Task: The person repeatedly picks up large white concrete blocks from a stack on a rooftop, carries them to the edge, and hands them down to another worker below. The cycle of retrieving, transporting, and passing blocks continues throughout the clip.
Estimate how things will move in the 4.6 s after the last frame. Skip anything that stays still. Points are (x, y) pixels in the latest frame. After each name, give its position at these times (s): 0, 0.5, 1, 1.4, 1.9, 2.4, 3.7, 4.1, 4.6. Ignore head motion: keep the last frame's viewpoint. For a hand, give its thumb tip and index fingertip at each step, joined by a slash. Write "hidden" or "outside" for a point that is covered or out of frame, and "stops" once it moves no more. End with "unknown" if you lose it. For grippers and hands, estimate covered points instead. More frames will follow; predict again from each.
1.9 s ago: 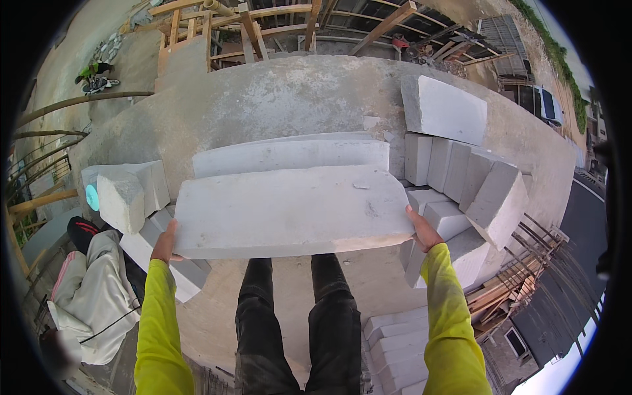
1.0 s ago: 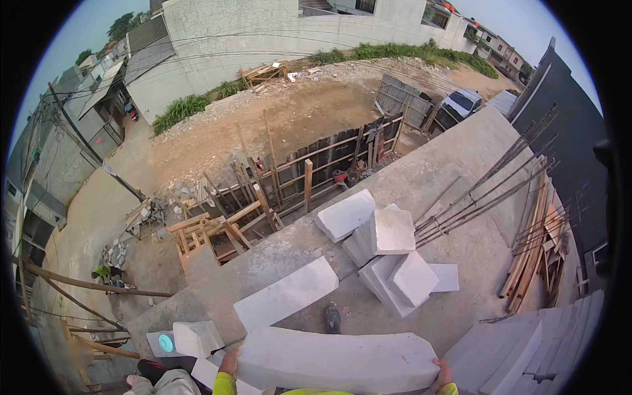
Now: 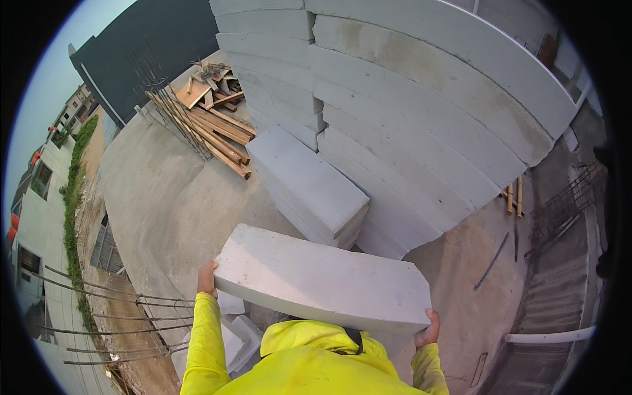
long white concrete block: (324, 279) (286, 155) (291, 154) (291, 147) (286, 138) (275, 149) hidden hidden hidden
left hand: (213, 261)/(220, 260) (241, 140)/(244, 144) (228, 153)/(240, 153) (239, 146)/(253, 144) (244, 141)/(258, 143) (229, 193)/(240, 200) outside outside outside
right hand: (430, 311)/(424, 303) (377, 259)/(378, 254) (360, 237)/(364, 237) (361, 226)/(360, 230) (366, 220)/(363, 228) (373, 212)/(366, 221) (259, 364)/(264, 355) (247, 390)/(247, 380) (246, 385)/(249, 376)

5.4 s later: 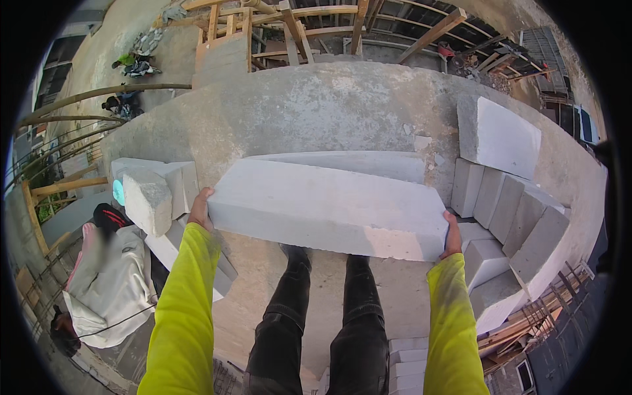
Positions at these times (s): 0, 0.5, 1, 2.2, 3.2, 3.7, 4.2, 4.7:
long white concrete block: (326, 209) outside outside outside outside outside outside hidden
left hand: (211, 186)/(219, 188) (177, 337)/(192, 327) outside outside outside outside/(456, 394) outside outside
right hand: (447, 210)/(434, 210) outside outside outside outside outside outside/(362, 378) (454, 334)/(464, 315)

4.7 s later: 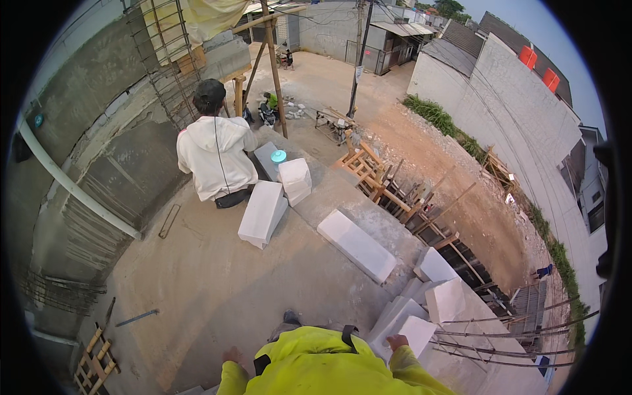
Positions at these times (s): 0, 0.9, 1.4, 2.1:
left hand: (234, 347)/(238, 351) (291, 240)/(285, 245) (321, 224)/(314, 223) (335, 207)/(324, 210)
right hand: (385, 337)/(391, 337) (390, 293)/(392, 297) (391, 280)/(388, 287) (402, 273)/(397, 280)

